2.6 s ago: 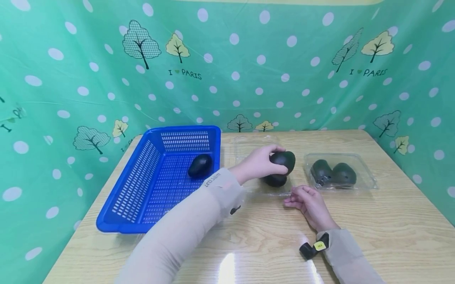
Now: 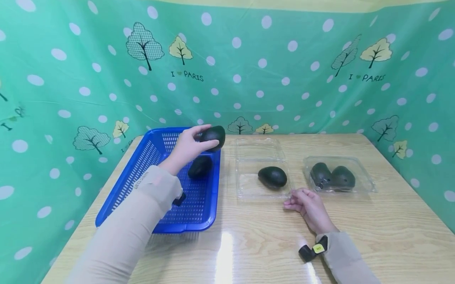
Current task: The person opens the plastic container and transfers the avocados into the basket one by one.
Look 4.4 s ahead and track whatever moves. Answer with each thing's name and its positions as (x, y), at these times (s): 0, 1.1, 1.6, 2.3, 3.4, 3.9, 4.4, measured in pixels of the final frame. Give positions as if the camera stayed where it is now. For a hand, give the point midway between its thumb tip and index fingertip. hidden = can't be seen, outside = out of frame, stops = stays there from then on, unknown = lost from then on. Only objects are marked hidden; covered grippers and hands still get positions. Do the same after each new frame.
dark green avocado: (211, 138) (191, 144) (187, 148) (187, 150) (181, 159) stops
left hand: (211, 132) (188, 139) (185, 144) (185, 146) (179, 155) (179, 159) (180, 159)

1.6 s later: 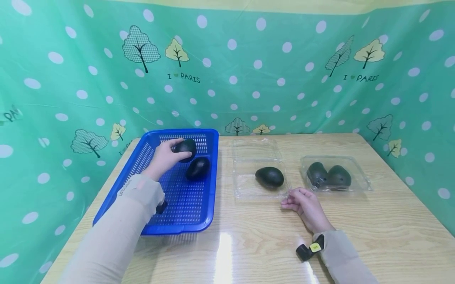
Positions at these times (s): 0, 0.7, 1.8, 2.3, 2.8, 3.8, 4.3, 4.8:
dark green avocado: (184, 150) (184, 152) (179, 160) (180, 163) (180, 163) (177, 165) (171, 166) (163, 167)
left hand: (182, 145) (182, 148) (177, 157) (177, 161) (178, 161) (177, 156) (181, 152) (192, 143)

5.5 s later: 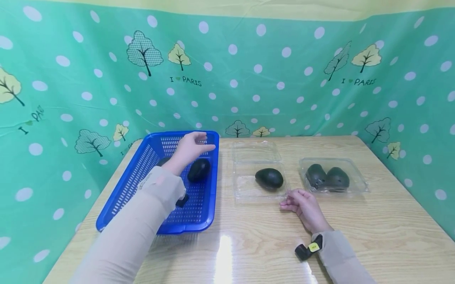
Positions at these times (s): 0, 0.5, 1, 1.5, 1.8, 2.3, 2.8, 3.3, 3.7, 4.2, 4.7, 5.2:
left hand: (206, 139) (214, 137) (225, 138) (234, 139) (237, 139) (244, 139) (253, 140) (256, 145) (258, 150) (263, 157) (267, 161) (270, 165)

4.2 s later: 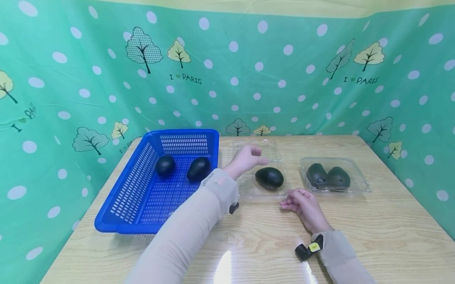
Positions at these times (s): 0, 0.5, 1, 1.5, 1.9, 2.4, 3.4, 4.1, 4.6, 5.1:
dark green avocado: (269, 177) (269, 177) (269, 177) (269, 177) (270, 178) (270, 179) (271, 180) (273, 177) (274, 172) (271, 164)
left hand: (264, 156) (268, 160) (271, 165) (271, 169) (271, 171) (271, 176) (272, 182) (276, 176) (278, 170) (274, 161)

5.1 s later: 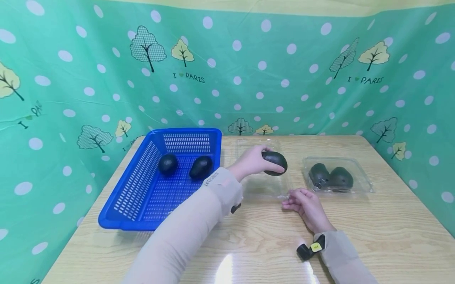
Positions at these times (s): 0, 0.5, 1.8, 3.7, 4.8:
dark green avocado: (274, 163) (268, 154) (235, 145) (198, 159) (190, 171)
left hand: (277, 160) (272, 150) (237, 140) (198, 155) (192, 168)

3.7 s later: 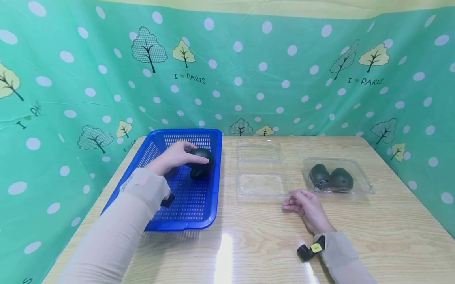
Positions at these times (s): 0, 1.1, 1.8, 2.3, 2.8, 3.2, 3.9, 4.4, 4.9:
dark green avocado: (199, 159) (191, 171) (190, 177) stops
left hand: (198, 156) (192, 168) (191, 175) (191, 177) (191, 178) (190, 177) (189, 173) (195, 166) (202, 158)
right hand: (287, 197) (287, 197) (288, 197) (288, 197) (288, 195) (290, 193) (290, 188) (290, 187) (286, 189)

